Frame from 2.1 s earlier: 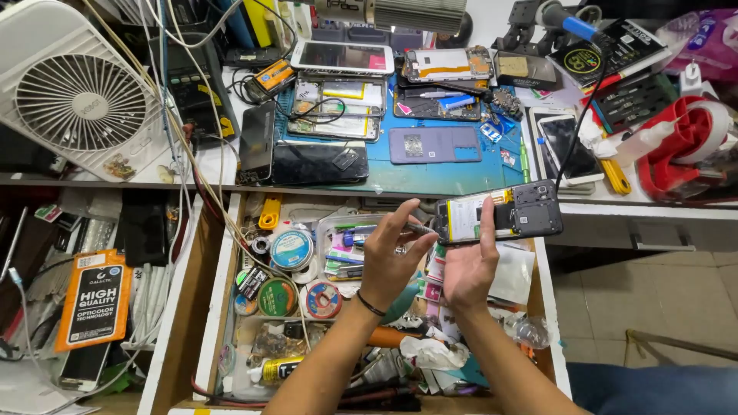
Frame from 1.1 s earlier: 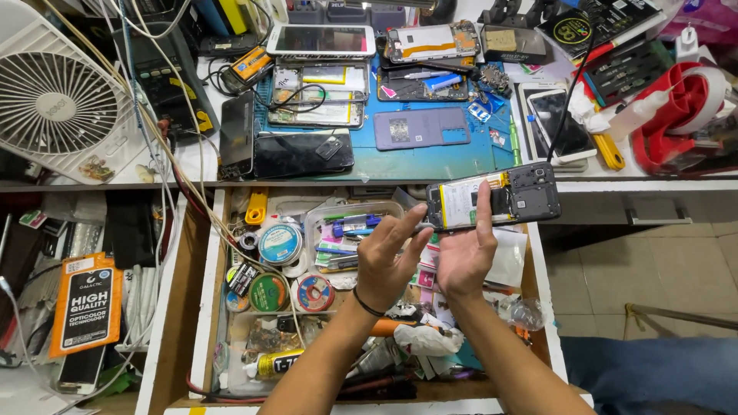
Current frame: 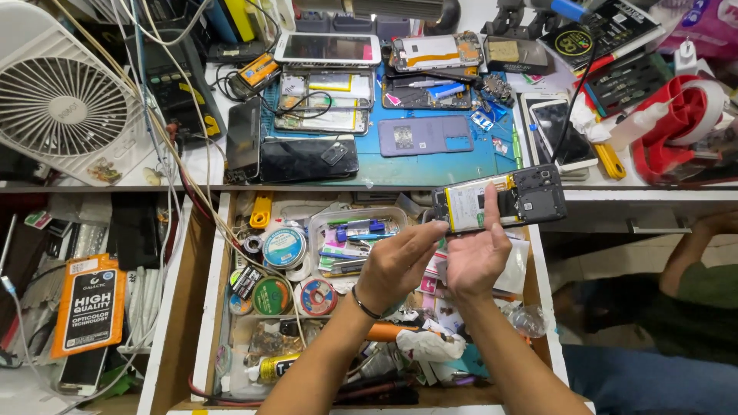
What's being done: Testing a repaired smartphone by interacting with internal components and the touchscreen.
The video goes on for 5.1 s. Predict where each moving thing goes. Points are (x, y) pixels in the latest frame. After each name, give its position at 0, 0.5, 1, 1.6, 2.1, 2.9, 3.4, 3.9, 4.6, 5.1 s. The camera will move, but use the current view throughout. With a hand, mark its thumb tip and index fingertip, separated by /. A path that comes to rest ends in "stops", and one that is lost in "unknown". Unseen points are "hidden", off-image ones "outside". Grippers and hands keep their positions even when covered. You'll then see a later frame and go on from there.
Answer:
black smartphone with exposed battery: (499, 199) (484, 205) (490, 200) (489, 198) (478, 200) (472, 196) (470, 195) (471, 193) (452, 196) (455, 196)
small dark precision screwdriver: (420, 234) (397, 210) (391, 127) (389, 140) (408, 213) (419, 217) (413, 221) (414, 220) (397, 212) (399, 217)
left hand: (438, 243)/(448, 226) (402, 217)/(392, 189) (394, 130)/(396, 114) (393, 142)/(384, 128) (406, 221)/(391, 212) (416, 227)/(406, 216) (417, 228)/(405, 212) (417, 227)/(406, 211) (399, 214)/(383, 189) (404, 219)/(387, 195)
right hand: (498, 225)/(495, 182) (466, 218)/(482, 187) (478, 215)/(479, 184) (476, 213)/(470, 185) (461, 211)/(450, 198) (455, 208)/(447, 215) (465, 204)/(449, 223) (463, 203)/(449, 223) (445, 206)/(435, 231) (450, 205)/(439, 231)

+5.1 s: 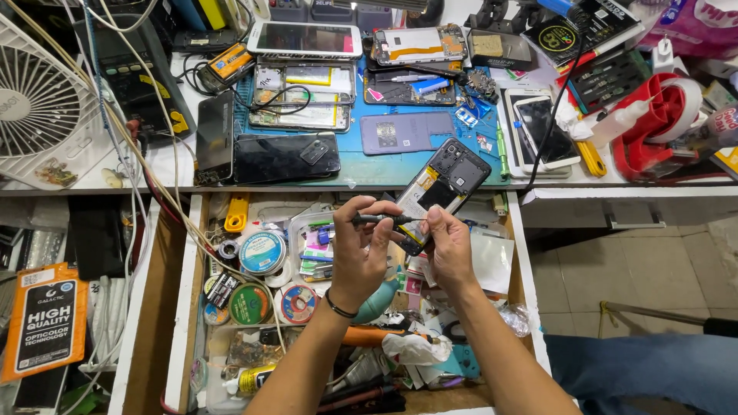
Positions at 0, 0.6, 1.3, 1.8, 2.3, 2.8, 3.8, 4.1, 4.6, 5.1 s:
black smartphone with exposed battery: (441, 195) (432, 198) (433, 199) (432, 198) (455, 188) stops
small dark precision screwdriver: (384, 219) (376, 213) (381, 214) (342, 206) (360, 212) (363, 213) stops
left hand: (389, 222)/(370, 197) (376, 211)/(359, 187) (387, 220)/(368, 195) (345, 205)/(319, 190) (365, 214)/(342, 199) (370, 215)/(349, 199) (371, 216)/(354, 202) (375, 216)/(357, 203) stops
right hand: (435, 204)/(424, 231) (420, 209)/(417, 237) (426, 207)/(422, 235) (450, 207)/(413, 196) (437, 214)/(444, 181) stops

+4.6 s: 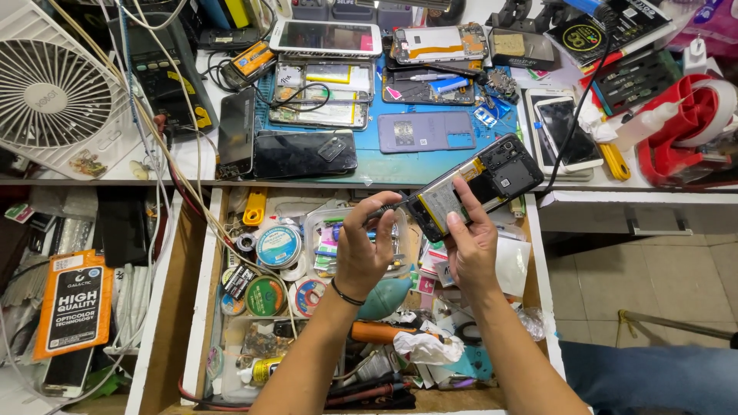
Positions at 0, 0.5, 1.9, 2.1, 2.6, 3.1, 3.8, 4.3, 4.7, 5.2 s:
black smartphone with exposed battery: (474, 187) (474, 188) (468, 190) (463, 195) (463, 197) (464, 199) (462, 198) (464, 200) stops
left hand: (392, 215)/(378, 200) (394, 215)/(379, 202) (393, 210)/(388, 194) (390, 207)/(364, 176) (394, 199)/(378, 171) (397, 206)/(393, 175) (393, 202)/(370, 169) (399, 206)/(375, 177) (394, 207)/(392, 183) (400, 211)/(403, 185)
right hand: (451, 214)/(462, 179) (450, 213)/(461, 179) (442, 215)/(452, 180) (439, 220)/(450, 185) (436, 222)/(449, 185) (439, 223)/(454, 186) (438, 222)/(453, 186) (438, 224)/(456, 186) (447, 220)/(464, 185) (446, 222)/(463, 188)

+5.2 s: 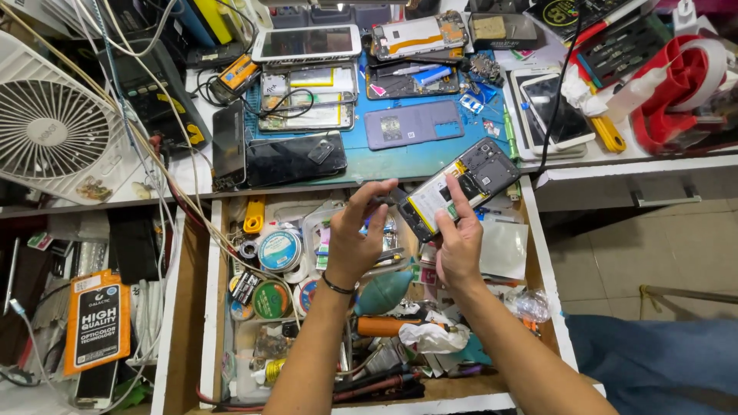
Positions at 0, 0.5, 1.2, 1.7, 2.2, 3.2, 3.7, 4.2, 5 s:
black smartphone with exposed battery: (458, 190) (454, 187) (463, 182) (466, 183) (472, 183) (474, 182) (471, 184) (470, 183) (452, 185)
small dark precision screwdriver: (384, 201) (370, 204) (376, 200) (378, 198) (380, 201) (389, 200) (381, 121) (374, 134) (376, 202)
left hand: (388, 204)/(387, 178) (385, 201)/(368, 180) (385, 203)/(369, 183) (395, 205)/(370, 175) (387, 205)/(370, 184) (395, 208)/(380, 180) (380, 126)/(374, 113) (378, 138)/(361, 127) (373, 197)/(355, 196)
right hand: (439, 210)/(454, 175) (441, 209)/(451, 176) (454, 204)/(461, 170) (443, 207)/(457, 171) (448, 205)/(465, 171) (450, 201)/(466, 168) (453, 201)/(466, 168) (453, 202)/(460, 169) (429, 205)/(425, 191)

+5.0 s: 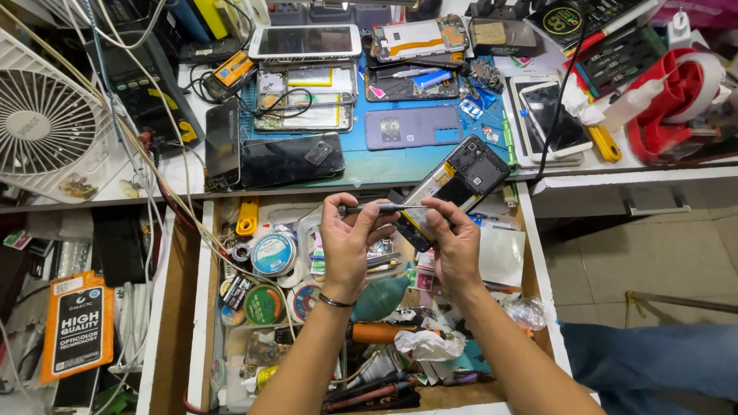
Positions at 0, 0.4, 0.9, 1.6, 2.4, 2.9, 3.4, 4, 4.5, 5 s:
black smartphone with exposed battery: (451, 193) (452, 193) (436, 198) (434, 201) (426, 205) (422, 206) (440, 194) (472, 183) stops
small dark precision screwdriver: (375, 209) (372, 207) (385, 218) (384, 219) (381, 219) (375, 213) (360, 212) (396, 228) (384, 219) (388, 219)
left hand: (372, 204)/(353, 201) (370, 205)/(349, 196) (384, 227)/(361, 196) (384, 227)/(359, 192) (378, 226)/(354, 188) (378, 216)/(352, 181) (358, 218)/(326, 189) (402, 233)/(394, 211) (385, 227)/(372, 205) (390, 227)/(379, 203)
right hand: (427, 212)/(424, 198) (430, 207)/(427, 205) (429, 207)/(415, 227) (432, 211)/(419, 234) (426, 216)/(416, 239) (420, 214)/(413, 237) (447, 210)/(427, 190) (447, 209)/(462, 172) (446, 209)/(459, 174) (443, 211)/(455, 175)

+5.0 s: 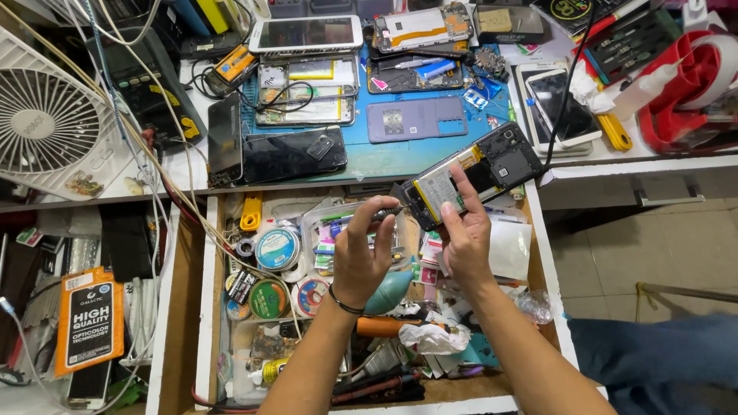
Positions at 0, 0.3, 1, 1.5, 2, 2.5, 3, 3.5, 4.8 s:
black smartphone with exposed battery: (473, 176) (463, 180) (450, 193) (456, 193) (459, 189) (456, 189) (455, 188) (457, 190) (462, 186)
left hand: (391, 220)/(380, 196) (408, 223)/(384, 190) (388, 221)/(384, 189) (392, 222)/(393, 192) (404, 223)/(389, 188) (397, 216)/(375, 184) (393, 212)/(371, 181) (400, 215)/(381, 183) (393, 212)/(383, 184)
right hand: (445, 204)/(457, 167) (435, 209)/(444, 170) (428, 218)/(437, 178) (429, 217)/(445, 178) (434, 218)/(452, 177) (433, 216)/(448, 175) (430, 217)/(445, 175) (433, 216)/(450, 176) (444, 211)/(459, 171)

